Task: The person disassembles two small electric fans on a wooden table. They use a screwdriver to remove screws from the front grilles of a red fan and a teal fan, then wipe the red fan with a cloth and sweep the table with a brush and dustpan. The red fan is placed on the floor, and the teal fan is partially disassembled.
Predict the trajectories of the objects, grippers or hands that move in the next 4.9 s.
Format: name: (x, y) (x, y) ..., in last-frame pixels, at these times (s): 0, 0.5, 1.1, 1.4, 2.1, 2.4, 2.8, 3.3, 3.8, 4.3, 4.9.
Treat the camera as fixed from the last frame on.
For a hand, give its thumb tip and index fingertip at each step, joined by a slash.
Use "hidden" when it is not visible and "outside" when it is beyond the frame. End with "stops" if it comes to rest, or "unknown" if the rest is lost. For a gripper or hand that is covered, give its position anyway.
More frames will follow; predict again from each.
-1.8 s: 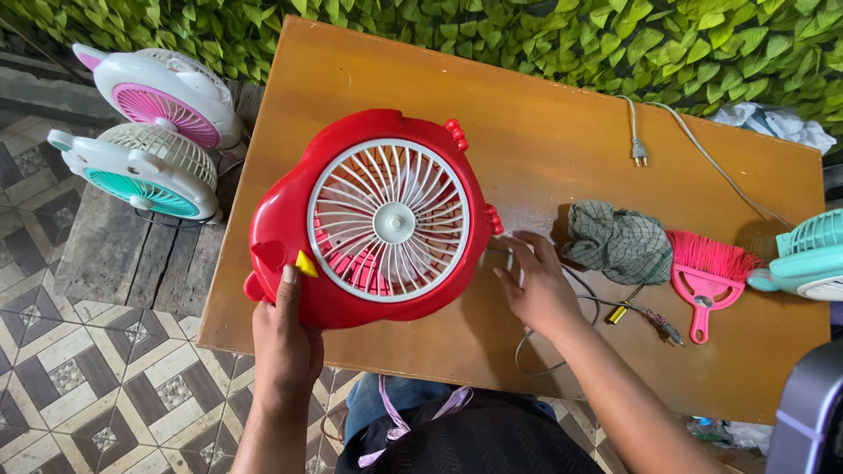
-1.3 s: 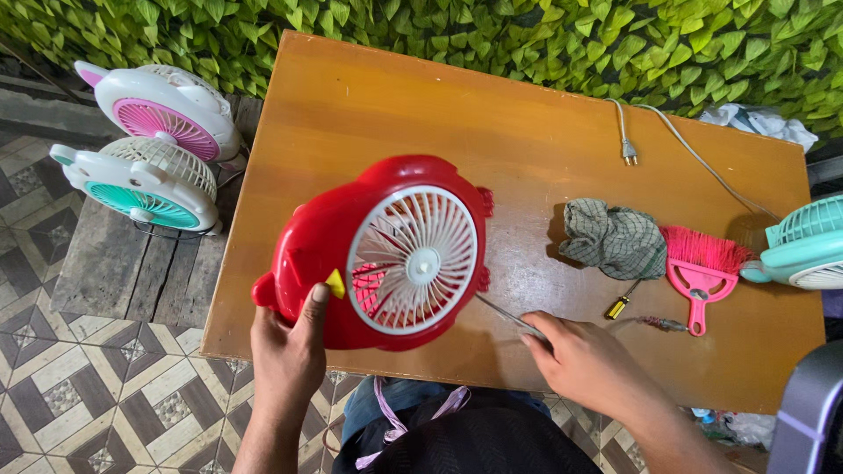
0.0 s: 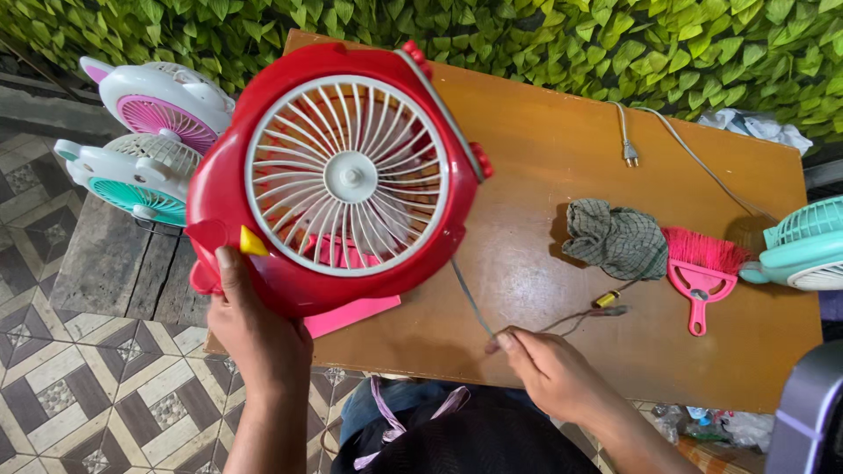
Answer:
red bird-shaped fan: (339, 178) (432, 314) (394, 223) (402, 239) (489, 247) (517, 250) (486, 271) (479, 255) (444, 271) (337, 330) (187, 402)
left hand: (215, 258)/(252, 247) (325, 289)/(333, 304) (280, 277)/(308, 276) (313, 282)/(322, 279) (508, 272)/(452, 241) (538, 304)/(486, 242) (457, 361)/(397, 295) (435, 306)/(400, 276) (403, 343)/(373, 313) (299, 413)/(276, 386) outside/(139, 452)
right hand: (508, 335)/(496, 343) (587, 237)/(590, 211) (489, 297)/(483, 260) (502, 309)/(499, 272) (513, 292)/(543, 237) (502, 302)/(519, 239) (489, 314)/(516, 252) (482, 314)/(520, 252) (464, 334)/(503, 262) (376, 388)/(402, 312) (229, 464)/(244, 383)

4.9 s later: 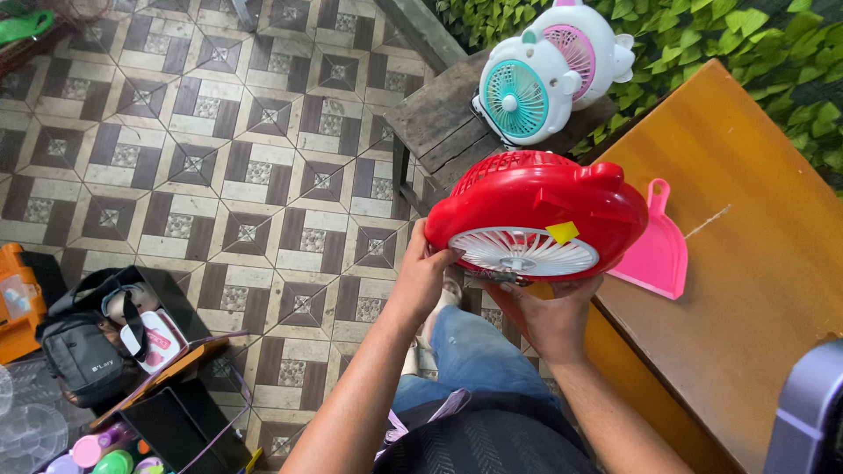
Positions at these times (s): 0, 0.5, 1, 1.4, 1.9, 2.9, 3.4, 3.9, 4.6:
red bird-shaped fan: (533, 220) (478, 125) (476, 105) (480, 106) (472, 91) (465, 98) stops
left hand: (455, 252)/(453, 222) (414, 145)/(409, 124) (417, 121)/(422, 99) (421, 105)/(431, 92) (414, 91)/(433, 67) (413, 98)/(414, 74) (388, 63)/(396, 47) (456, 91)/(475, 70) (570, 301)/(607, 276)
right hand: (503, 283)/(577, 244) (452, 169)/(496, 149) (455, 151)/(498, 136) (450, 142)/(498, 137) (442, 120)/(487, 120) (436, 127)/(480, 135) (437, 148)/(469, 154) (503, 247)/(555, 270) (565, 466)/outside

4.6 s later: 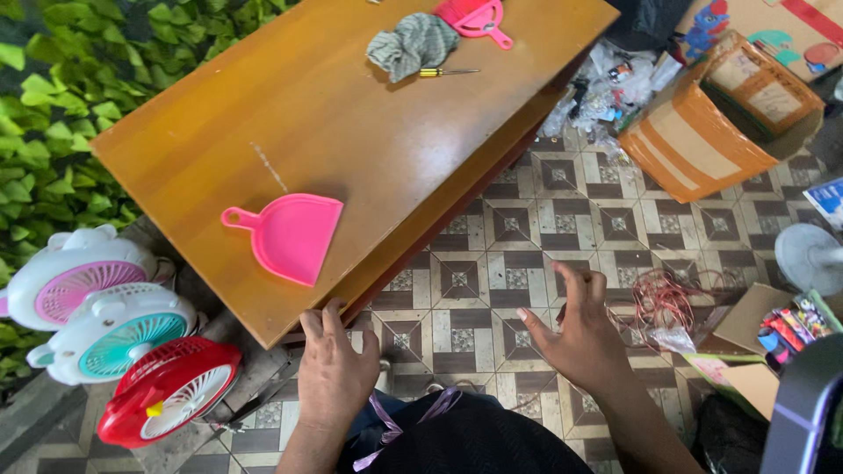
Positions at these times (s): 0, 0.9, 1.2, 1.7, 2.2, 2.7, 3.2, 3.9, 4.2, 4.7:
pink dustpan: (292, 236) (292, 236) (292, 236) (292, 236) (292, 236) (292, 237) (274, 285) (246, 367) (292, 357) (334, 330)
pink hand brush with red bristles: (477, 16) (477, 16) (477, 16) (477, 16) (478, 23) outside (406, 63) (272, 139) (341, 261) (368, 188)
grey-green checked cloth: (412, 46) (412, 46) (412, 46) (423, 37) (318, 233) (348, 304) (361, 338) (374, 384) (408, 362) (438, 330)
left hand: (368, 329)/(336, 296) (423, 131)/(401, 110) (391, 122)/(369, 105) (427, 18)/outside (268, 163)/(275, 188) (277, 265)/(277, 292) (271, 328)/(279, 332) (254, 416)/(260, 408) (302, 411)/(305, 404) (342, 385)/(355, 377)
right hand: (522, 313)/(561, 263) (534, 154)/(544, 141) (510, 83)/(512, 71) (485, 31)/(484, 30) (504, 11)/outside outside (394, 32)/(395, 19) (252, 134)/(245, 129) (310, 253)/(308, 257) (271, 117)/(279, 108)

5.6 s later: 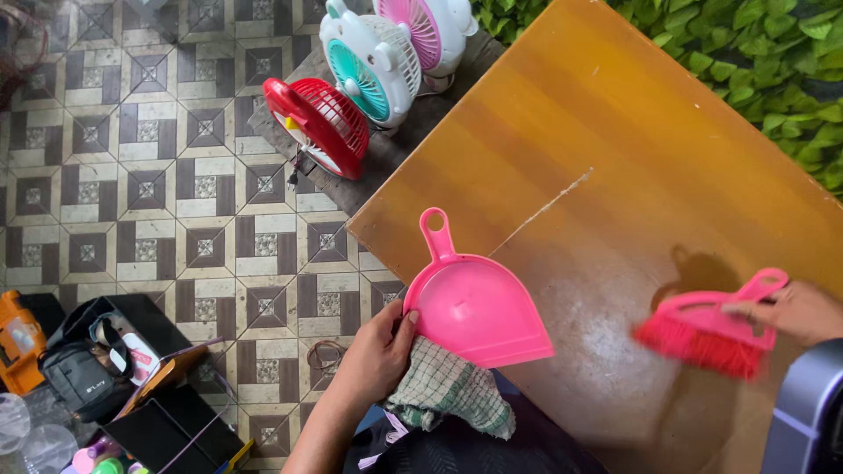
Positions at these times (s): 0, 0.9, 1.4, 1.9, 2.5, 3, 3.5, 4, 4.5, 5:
pink dustpan: (474, 307) (612, 372) (593, 361) (505, 298) (559, 301) (506, 266) (535, 280) (535, 280) (515, 273) (498, 217)
pink hand brush with red bristles: (707, 327) outside outside (745, 369) (709, 432) (757, 448) (735, 427) (705, 420) stops
grey-green checked cloth: (450, 390) (565, 439) (554, 429) (491, 382) (538, 370) (510, 327) (585, 381) (805, 446) (798, 451) (788, 450)
left hand: (416, 314)/(419, 316) (549, 364)/(536, 366) (533, 359)/(521, 361) (457, 325)/(459, 321) (510, 320)/(502, 321) (477, 298)/(471, 310) (576, 334)/(555, 332) (767, 452)/(748, 419) (503, 324)/(524, 275) (494, 266)/(508, 217)
right hand: (728, 271)/(738, 268) outside outside (762, 407)/(765, 422) (734, 460)/(721, 457) outside outside (750, 473)/(823, 458) (743, 460)/(808, 454) (730, 457)/(803, 451)

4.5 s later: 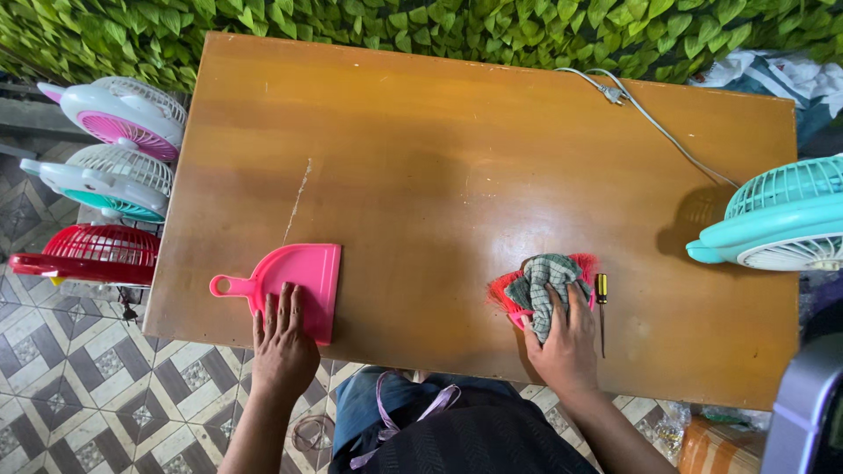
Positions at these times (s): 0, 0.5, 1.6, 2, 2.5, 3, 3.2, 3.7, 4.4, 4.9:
teal penguin-shaped fan: (780, 221) (780, 221) (759, 182) (488, 180) (426, 205) (414, 217) (399, 217) (402, 229) stops
pink dustpan: (292, 287) (260, 250) (245, 268) stops
grey-green checked cloth: (551, 288) (541, 296) (516, 325) stops
yellow and black screwdriver: (602, 299) (602, 299) (602, 299) (602, 299) (602, 299) (602, 299) (602, 299) (611, 296) (635, 321) (678, 262)
left hand: (304, 334)/(292, 286) (277, 292)/(256, 248) (360, 335)/(338, 303) (381, 263)/(396, 227) (318, 276)/(343, 257) (318, 256)/(336, 252) (306, 259)/(318, 244) (318, 256)/(323, 249) (331, 276)/(272, 225) (405, 271)/(379, 202)
right hand: (525, 320)/(552, 286) (523, 323)/(557, 285) (767, 172)/outside (416, 243)/(411, 166) (328, 278)/(299, 237) (474, 349)/(473, 322) (595, 332)/(600, 326) (610, 301)/(619, 306) (645, 312)/(640, 318) (696, 260)/(681, 256)

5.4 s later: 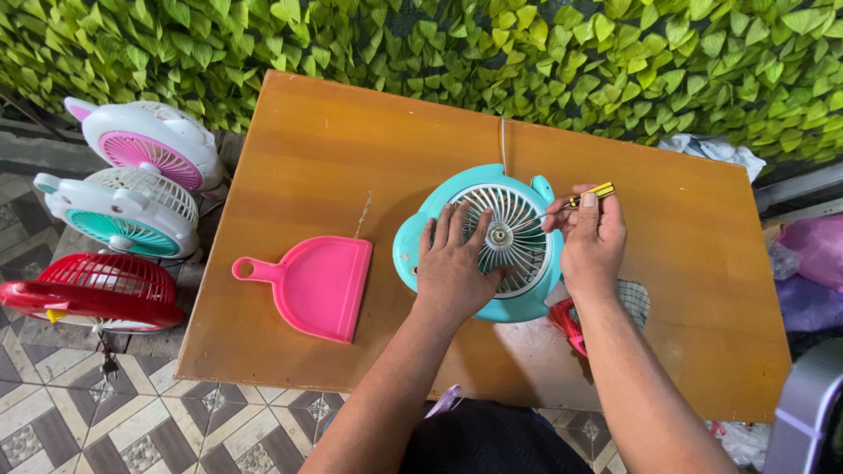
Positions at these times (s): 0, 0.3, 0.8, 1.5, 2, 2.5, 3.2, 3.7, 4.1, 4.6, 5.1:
yellow and black screwdriver: (584, 198) (574, 198) (562, 201) (550, 214) (547, 213) hidden hidden hidden (532, 208) (578, 208) (589, 295)
left hand: (508, 273)/(486, 210) (506, 272)/(486, 208) (507, 271)/(483, 209) (509, 271)/(488, 208) (508, 269)/(485, 207) (509, 270)/(484, 206) (509, 271)/(484, 207) (507, 271)/(484, 207) (506, 271)/(484, 205) (508, 266)/(490, 204) (492, 253)/(499, 234)
right hand: (590, 194)/(575, 190) (578, 194)/(565, 191) (561, 201)/(552, 198) (543, 209)/(539, 210) (537, 213)/(529, 190) (521, 210)/(524, 180) (520, 209)/(518, 172) (528, 206)/(536, 178) (527, 213)/(529, 172) (566, 205)/(572, 200) (603, 290)/(597, 293)

